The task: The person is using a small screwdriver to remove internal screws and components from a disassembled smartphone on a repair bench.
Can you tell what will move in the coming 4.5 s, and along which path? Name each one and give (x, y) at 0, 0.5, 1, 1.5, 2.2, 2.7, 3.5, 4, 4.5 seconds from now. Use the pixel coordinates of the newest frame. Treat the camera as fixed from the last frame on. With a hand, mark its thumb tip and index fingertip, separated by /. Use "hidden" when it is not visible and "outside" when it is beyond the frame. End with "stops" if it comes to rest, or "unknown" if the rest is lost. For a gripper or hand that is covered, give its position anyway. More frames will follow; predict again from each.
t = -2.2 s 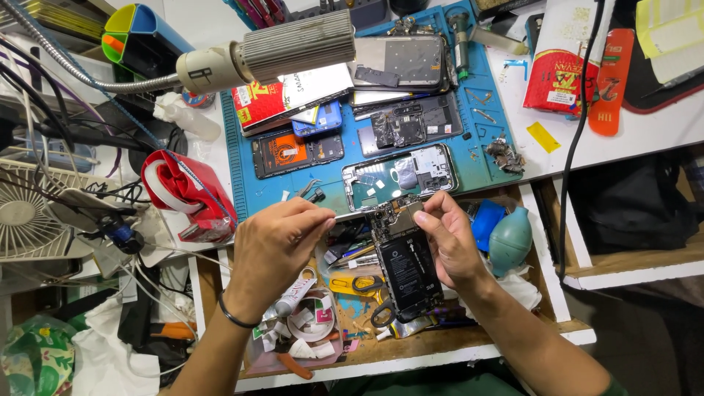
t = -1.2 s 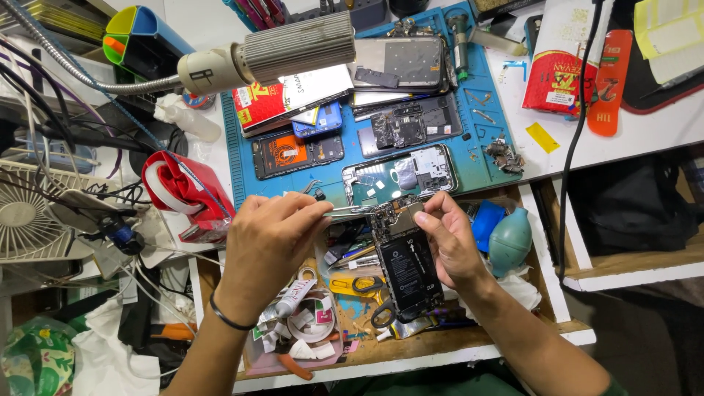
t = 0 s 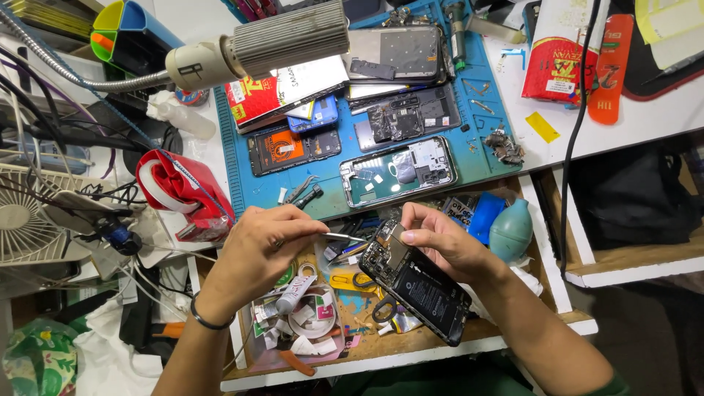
left hand: (311, 235)/(331, 232) (321, 237)/(340, 236) (319, 233)/(336, 231) (322, 235)/(341, 233) (319, 235)/(336, 237) (321, 238)/(337, 239) stops

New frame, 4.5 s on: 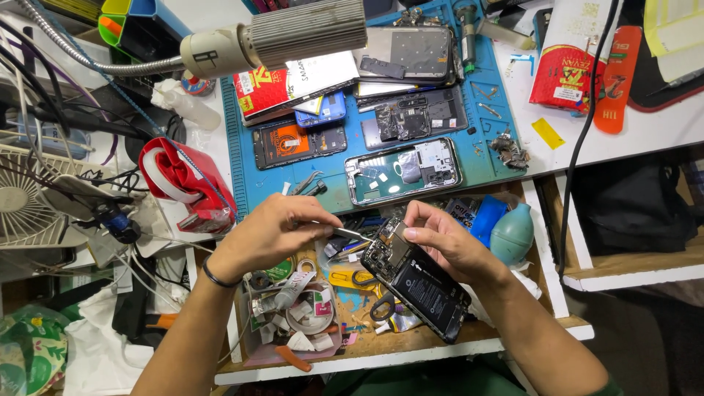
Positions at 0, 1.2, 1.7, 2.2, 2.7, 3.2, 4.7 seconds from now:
metal tweezers: (345, 231) (344, 234) (347, 233) (338, 236) (330, 245) stops
right hand: (400, 230)/(405, 230) (401, 228)/(404, 230) (402, 226)/(407, 227) (404, 225)/(408, 226) (412, 225)/(415, 225) (414, 225)/(415, 224) (408, 227)/(409, 227)

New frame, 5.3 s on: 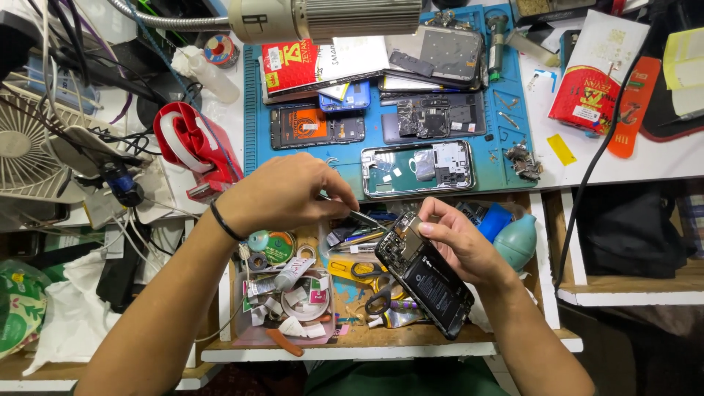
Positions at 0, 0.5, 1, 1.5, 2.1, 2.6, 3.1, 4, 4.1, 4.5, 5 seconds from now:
opened smartphone with black battery: (425, 274) (429, 260) (430, 256) (425, 255) (424, 265) (423, 265) (420, 255) (412, 252) stops
metal tweezers: (360, 216) (321, 180) (342, 171) (347, 174) (347, 189) stops
left hand: (344, 208)/(357, 212) (306, 197)/(318, 196) (330, 193)/(334, 175) (341, 193)/(337, 172) (420, 238)/(415, 176) (420, 230)/(423, 167) (388, 249)/(347, 177) (394, 256)/(353, 206) stops
right hand: (417, 222)/(418, 223) (432, 204)/(434, 209) (437, 204)/(437, 206) (433, 204)/(435, 205) (421, 210)/(428, 215) (421, 210)/(428, 217) (423, 209)/(430, 212) (423, 212)/(426, 213) (423, 211)/(428, 216) stops

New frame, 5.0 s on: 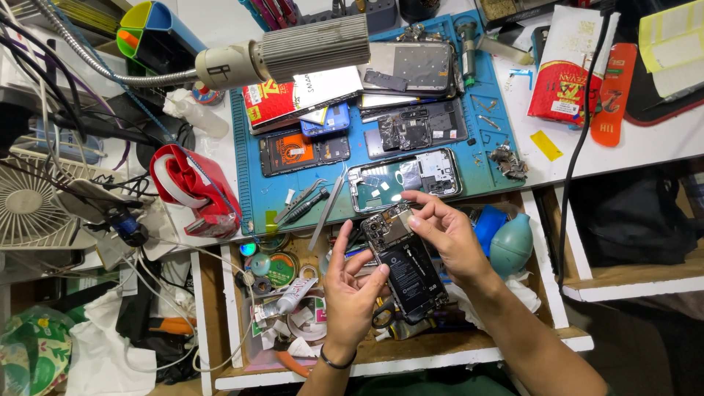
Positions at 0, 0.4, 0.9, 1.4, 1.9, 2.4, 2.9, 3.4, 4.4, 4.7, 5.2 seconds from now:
metal tweezers: (327, 211) (327, 211) (327, 211) (327, 211) (327, 211) (327, 211) (327, 211) (327, 211) (327, 211) (327, 211) (325, 188)
left hand: (386, 267)/(345, 224) (386, 267)/(345, 224) (385, 268)/(347, 224) (384, 270)/(346, 225) (385, 271)/(345, 226) (385, 272)/(344, 227) (385, 275)/(344, 228) (383, 275)/(342, 229) (369, 266)/(334, 225) (298, 214)/(301, 193) (326, 204)/(318, 215)

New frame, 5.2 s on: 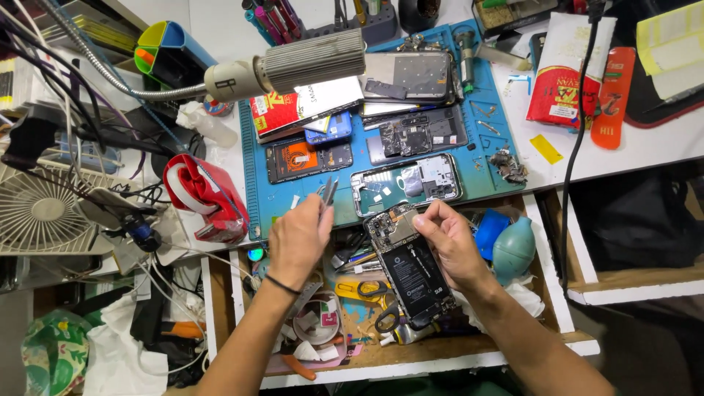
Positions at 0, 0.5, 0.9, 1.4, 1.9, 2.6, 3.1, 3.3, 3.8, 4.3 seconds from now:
metal tweezers: (329, 195) (344, 242) (346, 233) (351, 233) (351, 235) (350, 233) (349, 236) (351, 235) (350, 235) (344, 230)
left hand: (331, 210)/(323, 221) (329, 258)/(332, 243) (315, 247)/(333, 233) (318, 244)/(341, 240) (334, 240)/(339, 239) (329, 239)/(339, 237) (321, 243)/(337, 240) (321, 244)/(340, 240) (331, 241)/(339, 240) (328, 234)/(333, 235)
right hand: (409, 216)/(416, 226) (414, 221)/(425, 229) (418, 218)/(426, 229) (416, 219)/(426, 230) (417, 220)/(427, 229) (417, 220)/(427, 230) (418, 219)/(428, 230) (418, 219)/(428, 231) (418, 219)/(429, 231) (417, 216)/(424, 225)

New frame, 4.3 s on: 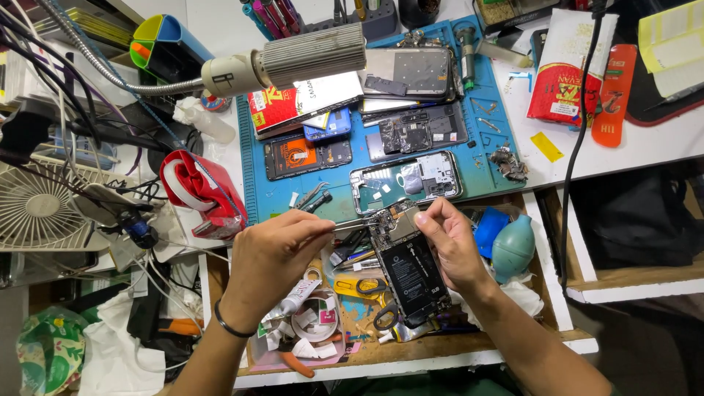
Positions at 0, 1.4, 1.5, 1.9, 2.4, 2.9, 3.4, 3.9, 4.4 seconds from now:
left hand: (328, 230)/(333, 231) (325, 232)/(335, 232) (324, 231)/(334, 232) (320, 225)/(327, 230) (319, 223)/(326, 227) (320, 224)/(327, 227) (320, 222)/(325, 222) (319, 220)/(324, 219) (322, 232)/(333, 229)
right hand: (417, 212)/(424, 221) (416, 215)/(423, 224) (415, 215)/(422, 224) (414, 216)/(420, 227) stops

